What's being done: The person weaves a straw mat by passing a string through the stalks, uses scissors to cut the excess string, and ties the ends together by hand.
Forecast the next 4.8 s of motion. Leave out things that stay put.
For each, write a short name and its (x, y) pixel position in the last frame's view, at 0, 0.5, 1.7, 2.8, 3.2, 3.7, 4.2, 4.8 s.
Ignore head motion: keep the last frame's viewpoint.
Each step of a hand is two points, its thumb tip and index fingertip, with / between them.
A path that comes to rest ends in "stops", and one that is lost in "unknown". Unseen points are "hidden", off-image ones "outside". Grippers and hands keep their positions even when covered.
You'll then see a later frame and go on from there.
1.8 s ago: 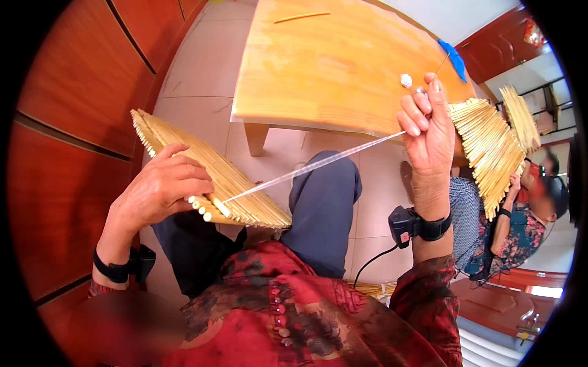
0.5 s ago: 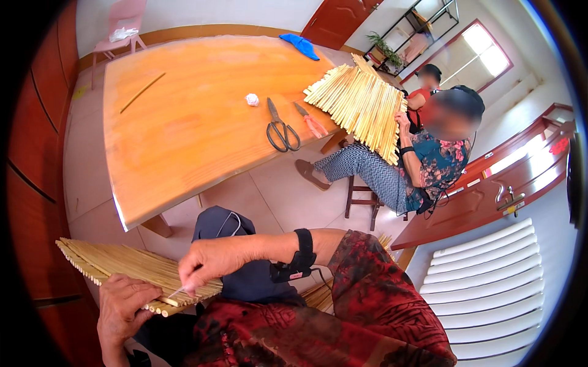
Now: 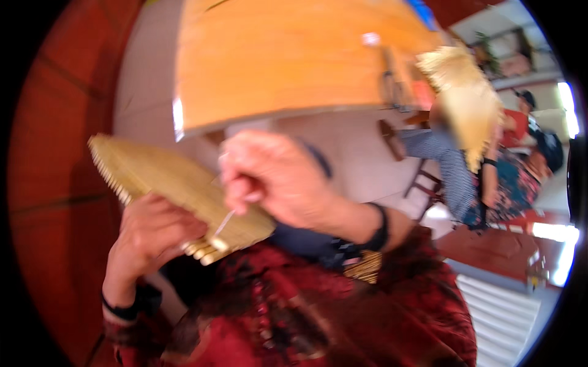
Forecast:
woven straw mat: (179, 193) (178, 200) (168, 190) (163, 192) (161, 193) (161, 191) (154, 186) (145, 179)
white string with needle: (224, 223) (269, 205) (219, 163) (205, 206) (205, 206) (204, 232) (210, 225) (223, 209)
left hand: (200, 249)/(197, 233) (180, 237)/(191, 227) (168, 230)/(172, 218) unknown
right hand: (235, 141)/(234, 172) (324, 170)/(329, 173) (309, 55)/(299, 45) (224, 229)/(211, 227) (223, 229)/(210, 228) (227, 221)/(211, 222) (227, 214)/(223, 214) (253, 191)/(235, 195)

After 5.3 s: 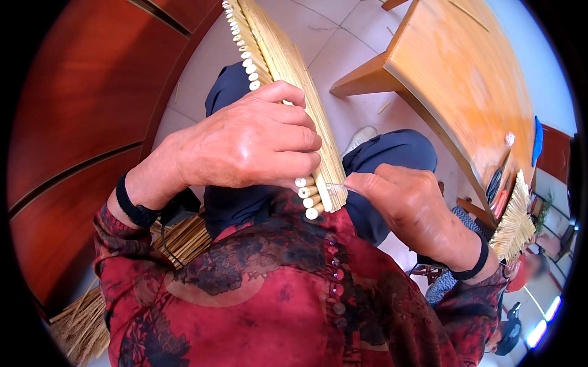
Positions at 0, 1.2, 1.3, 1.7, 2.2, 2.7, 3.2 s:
woven straw mat: (289, 96) (349, 105) (358, 98) (364, 101) (356, 99) (354, 101) (349, 103)
left hand: (297, 186)/(307, 158) (405, 137)/(398, 108) (429, 135)/(419, 108) (445, 137)/(435, 116) (438, 141)/(426, 115) (430, 140)/(418, 115) (417, 138)/(408, 113)
right hand: (374, 200)/(359, 185) (421, 152)/(416, 142) (438, 145)/(435, 141) (447, 151)/(442, 145) (440, 154)/(439, 158) (433, 152)/(427, 146) (425, 144)/(414, 125)

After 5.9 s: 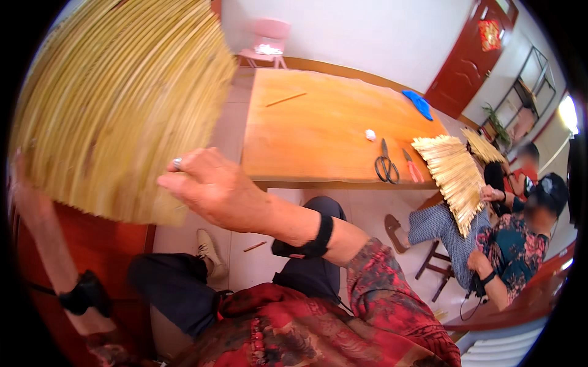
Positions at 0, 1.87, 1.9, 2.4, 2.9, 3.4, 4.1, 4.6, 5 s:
woven straw mat: hidden (247, 177) (247, 176) (244, 181) (242, 187) (248, 177) (256, 183) stops
white string with needle: hidden hidden hidden (195, 205) (189, 189) (226, 164) (221, 199) (218, 202) (202, 203)
right hand: (189, 192)/(176, 182) (212, 202)/(209, 200) (212, 202)/(208, 200) (210, 197)/(200, 197) (187, 172)/(188, 177) (237, 80)/(236, 83) (229, 193)/(227, 188) (220, 198)/(229, 200) (193, 187)/(200, 199)

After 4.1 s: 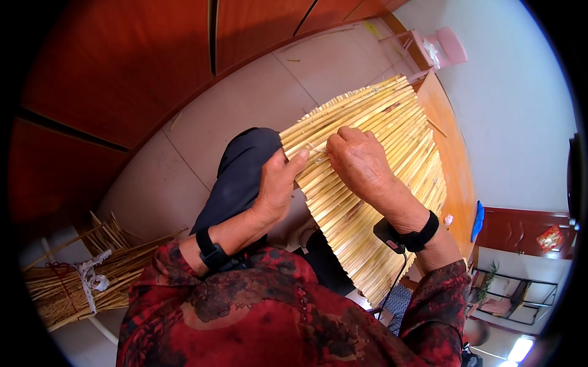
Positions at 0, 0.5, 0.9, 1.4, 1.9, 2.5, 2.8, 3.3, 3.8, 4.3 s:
woven straw mat: (372, 179) (368, 177) (367, 175) (371, 171) (400, 161) (394, 291) (91, 112) (328, 157) (327, 155) (313, 158)
white string with needle: (319, 151) (316, 154) (315, 153) (342, 144) (419, 142) (293, 54) (253, 39) (389, 118) (410, 141) (359, 159)
left hand: (303, 150)/(310, 144) (302, 144)/(309, 139) (302, 143)/(307, 138) (314, 143)/(318, 136) (310, 116)/(327, 95) unknown
right hand: (333, 155)/(337, 150) (325, 155)/(328, 162) (322, 127)/(315, 144) (359, 115)/(341, 128) (487, 203)/(467, 214) (455, 236)/(444, 233) (461, 214)/(450, 208) (456, 214)/(453, 208) (473, 209)/(472, 201) (449, 180)/(446, 168)

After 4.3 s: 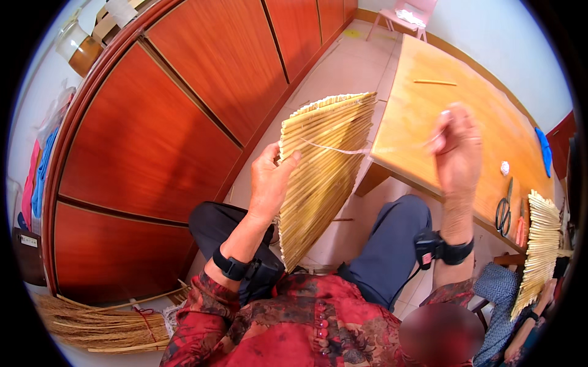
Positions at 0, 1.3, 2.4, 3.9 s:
woven straw mat: (322, 170) (327, 162) (345, 138) (325, 198)
white string with needle: (349, 151) (327, 171) (341, 181) hidden
left hand: (297, 151)/(296, 143) (307, 167)/(305, 151) (324, 175)/(321, 156) (341, 243)/(337, 212)
right hand: (453, 118)/(444, 108) (337, 161)/(323, 151) (357, 170)/(348, 163) (372, 230)/(366, 216)

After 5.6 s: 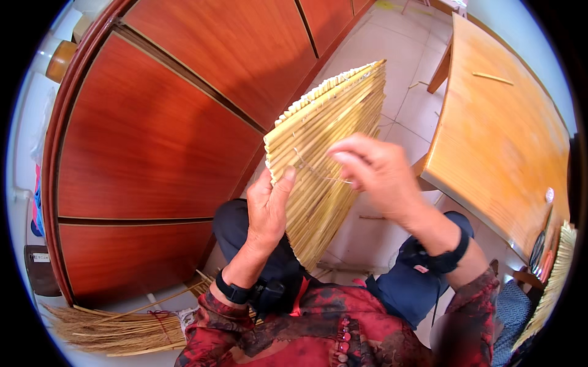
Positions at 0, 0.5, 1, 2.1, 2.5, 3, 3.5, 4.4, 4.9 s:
woven straw mat: (323, 151) (324, 153) (323, 152) (323, 151) (321, 151) (355, 207) (351, 219) (347, 221) hidden
white string with needle: (322, 176) (384, 130) (302, 157) (306, 166) (307, 169) hidden hidden hidden hidden
left hand: (291, 170)/(295, 154) (285, 159)/(291, 144) (289, 166)/(293, 149) (293, 173)/(293, 154) (302, 190)/(298, 169) (358, 260)/(348, 223) (362, 277)/(353, 240) (362, 276)/(348, 238) unknown
right hand: (346, 156)/(339, 153) (494, 90)/(480, 79) (323, 165)/(319, 158) unknown

